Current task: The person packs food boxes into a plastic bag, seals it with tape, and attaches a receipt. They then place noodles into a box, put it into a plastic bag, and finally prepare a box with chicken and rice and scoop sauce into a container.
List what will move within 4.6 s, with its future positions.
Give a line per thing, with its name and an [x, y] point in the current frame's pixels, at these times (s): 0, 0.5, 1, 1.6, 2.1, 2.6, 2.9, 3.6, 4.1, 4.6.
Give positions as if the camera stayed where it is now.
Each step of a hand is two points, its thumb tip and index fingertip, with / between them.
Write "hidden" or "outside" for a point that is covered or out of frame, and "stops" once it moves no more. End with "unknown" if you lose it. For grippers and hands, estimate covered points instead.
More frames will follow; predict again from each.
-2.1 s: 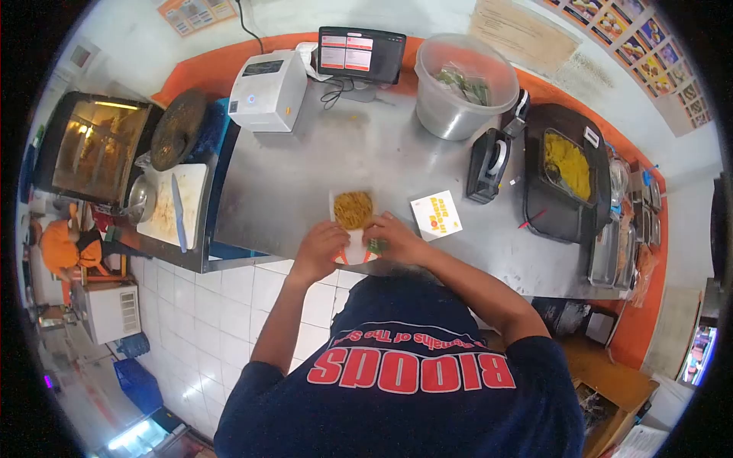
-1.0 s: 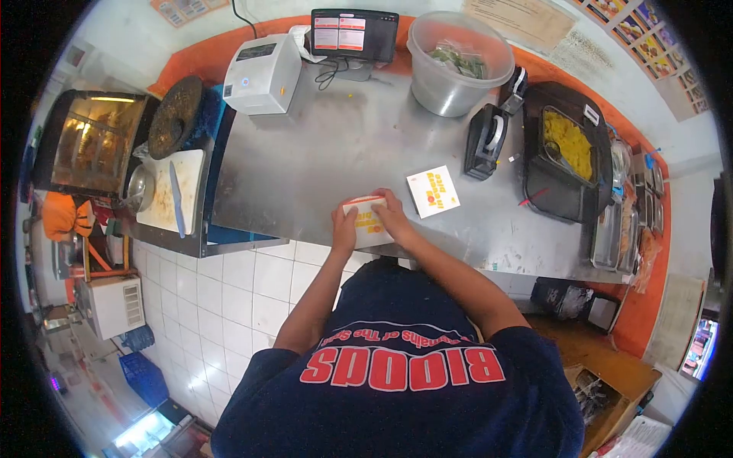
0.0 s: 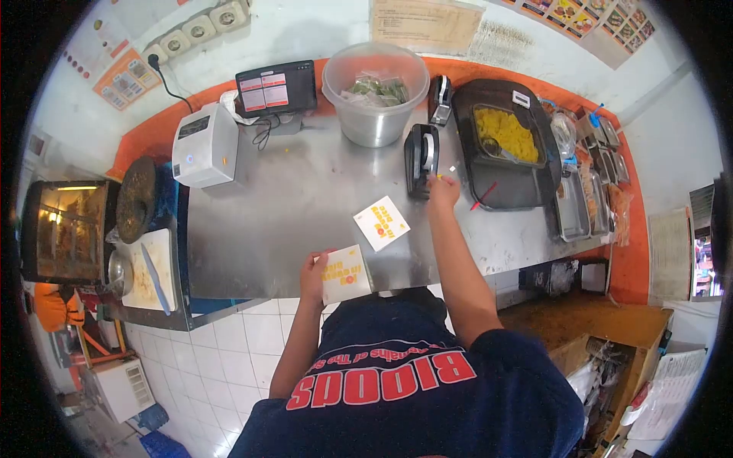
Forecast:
white noodle box with yellow lettering: [344, 274] [325, 280] [328, 300] [355, 261] [383, 229] [496, 380] outside [564, 421] [564, 429] [545, 417]
white food box with yellow lettering: [381, 223] [381, 223] [381, 223] [381, 223] [434, 293] [483, 361] outside hidden hidden hidden
clear plastic bag: hidden hidden hidden hidden [541, 400] [541, 400] [541, 400] [541, 404] [532, 403] [510, 390]
left hand: [325, 253]/[328, 255] [312, 243]/[323, 248] [327, 280]/[337, 279] [358, 229]/[361, 224] [380, 235]/[378, 230] [482, 371]/[493, 350] [548, 446]/[573, 431] [560, 446]/[562, 445] [580, 383]/[577, 383] [538, 399]/[547, 391]
right hand: [431, 174]/[439, 176] [425, 206]/[427, 208] [340, 298]/[353, 285] [368, 260]/[371, 245] [389, 223]/[399, 221] [497, 387]/[511, 367] outside [565, 422]/[564, 415] outside/[556, 453] [538, 435]/[537, 430]

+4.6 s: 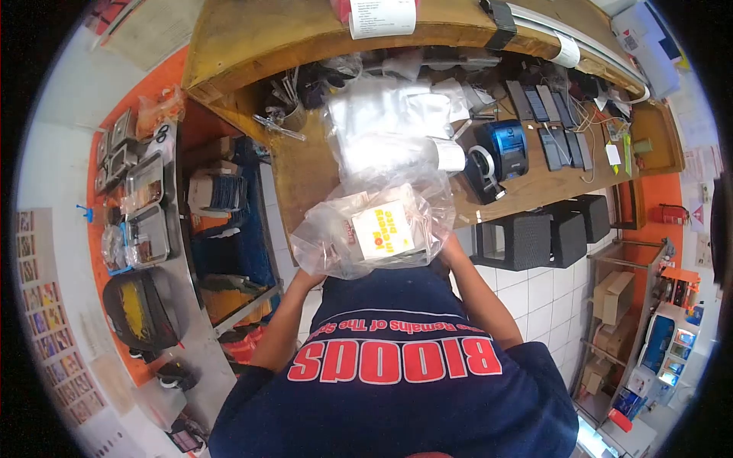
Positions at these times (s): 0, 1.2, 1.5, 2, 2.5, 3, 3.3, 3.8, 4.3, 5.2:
white noodle box with yellow lettering: [383, 230] [382, 225] [387, 229] [394, 230] [400, 232] [378, 230] [369, 232] [356, 234] hidden hidden
clear plastic bag: [373, 232] [370, 228] [369, 231] [365, 235] [389, 236] [386, 231] [376, 235] [364, 237] [356, 225] [368, 229]
large cream and red food box: [366, 227] [369, 214] [368, 215] [377, 215] [365, 222] [356, 230] [349, 232] [345, 235] [352, 232] [366, 216]
left hand: [335, 262]/[330, 240] [378, 251]/[373, 217] [387, 253]/[383, 225] [399, 232]/[407, 199] [400, 244]/[400, 214] [295, 230]/[301, 218] [302, 229]/[297, 215] [342, 271]/[332, 227] [350, 250]/[307, 201] [376, 232]/[374, 207]
right hand: [429, 222]/[425, 215] [390, 234]/[382, 211] [383, 237]/[380, 216] [381, 247]/[373, 216] [415, 237]/[415, 224] [396, 229]/[394, 218] [394, 219]/[394, 210] [384, 256]/[379, 196] [356, 248]/[350, 217] [486, 164]/[485, 157]

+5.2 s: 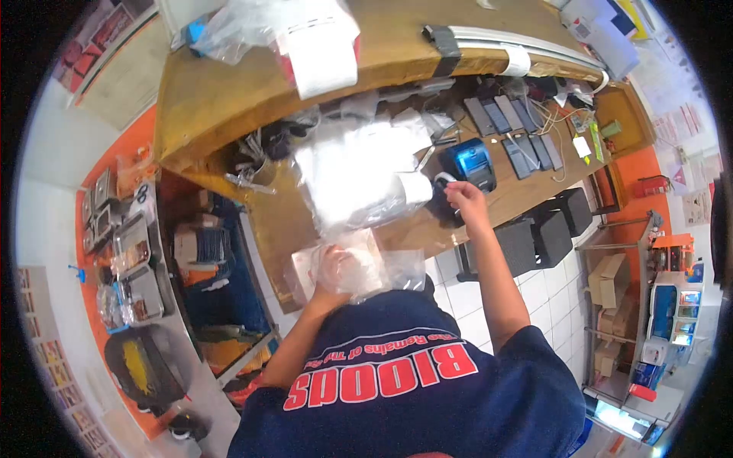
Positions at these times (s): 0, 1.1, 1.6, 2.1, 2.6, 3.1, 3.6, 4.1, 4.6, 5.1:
clear plastic bag: [349, 269] [387, 237] [390, 238] [391, 237] [396, 238] [391, 240] [393, 233] [387, 235] [389, 235] [391, 243]
large cream and red food box: [341, 262] [378, 254] [378, 255] [384, 254] [381, 247] [377, 240] stops
left hand: [354, 275]/[347, 253] [399, 256]/[397, 245] [404, 254]/[397, 241] [399, 253]/[401, 243] [409, 246]/[393, 230] [409, 238]/[393, 222] [400, 249]/[380, 244] [393, 274]/[381, 269] [408, 265]/[412, 251] [402, 256]/[403, 249]
right hand: [450, 192]/[448, 186] [436, 120]/[435, 121] [439, 111]/[439, 111] [458, 100]/[455, 99] [402, 224]/[395, 218] [397, 243]/[382, 241] [426, 253]/[400, 234] [413, 245]/[396, 235] [393, 238]/[386, 240] [403, 235]/[394, 227]

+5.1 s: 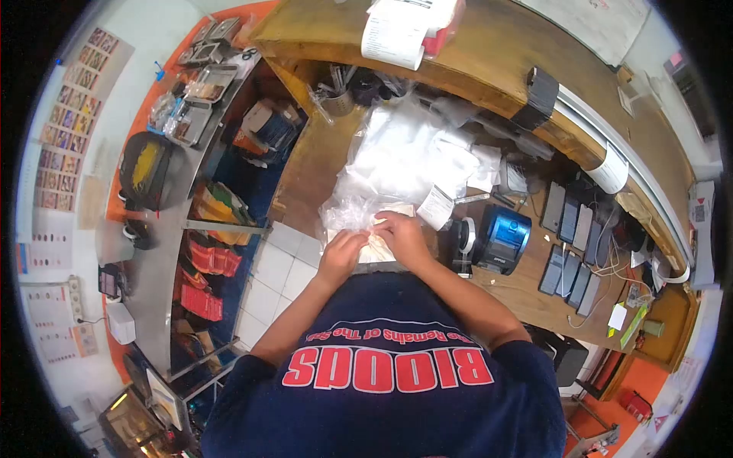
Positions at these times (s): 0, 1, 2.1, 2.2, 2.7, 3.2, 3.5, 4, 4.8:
clear plastic bag: [363, 227] [359, 231] [385, 236] [379, 243] [371, 249] [364, 264] [376, 245] [399, 243] [437, 240]
left hand: [361, 244]/[365, 239] [359, 243]/[361, 238] [365, 254]/[366, 254] [357, 254]/[358, 253] [351, 255]/[354, 254] [358, 253]/[356, 250] [355, 245]/[353, 244] unknown
right hand: [379, 230]/[379, 218] [370, 237]/[371, 223] [370, 248]/[370, 234] [369, 247]/[369, 236] [365, 254]/[368, 253] [362, 256]/[366, 256] [364, 255]/[372, 253] unknown

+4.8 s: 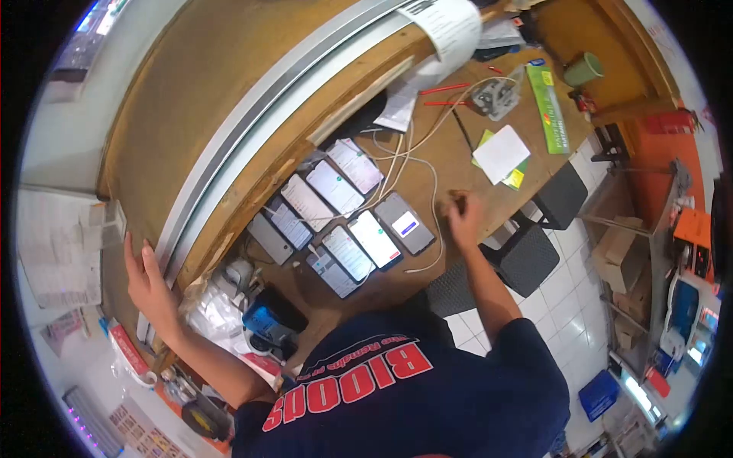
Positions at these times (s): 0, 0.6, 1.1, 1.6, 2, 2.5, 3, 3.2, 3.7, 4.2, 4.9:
left hand: [143, 249]/[129, 234] [141, 248]/[118, 239] [132, 237]/[130, 239] unknown
right hand: [455, 205]/[464, 198] [425, 218]/[438, 202] [488, 186]/[504, 191] unknown

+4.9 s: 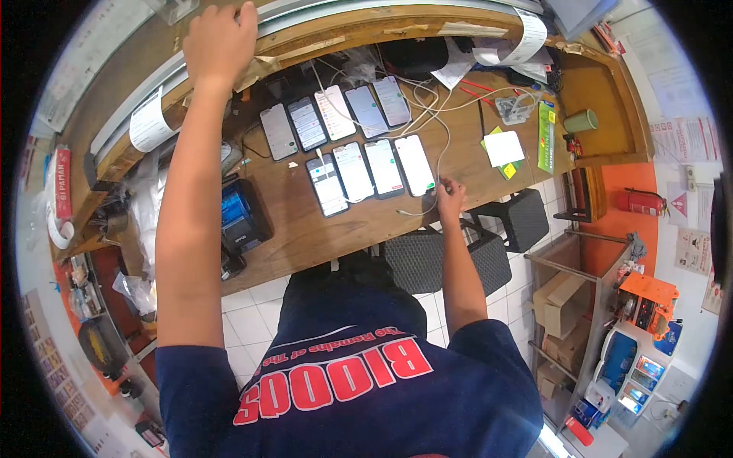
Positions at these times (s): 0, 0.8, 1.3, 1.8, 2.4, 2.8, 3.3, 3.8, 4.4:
left hand: [251, 7]/[236, 15] [247, 5]/[233, 18] [248, 6]/[235, 18] [249, 5]/[235, 18] [247, 6]/[234, 19] [247, 6]/[234, 19] [243, 6]/[233, 14] [170, 296]/[160, 293] [165, 261]/[149, 258]
right hand: [436, 185]/[441, 178] [431, 177]/[435, 172] [432, 175]/[435, 172] [425, 178]/[434, 175] [427, 176]/[435, 173] [419, 186]/[436, 170] [427, 184]/[435, 171] [437, 176]/[435, 169] [329, 185]/[330, 177]

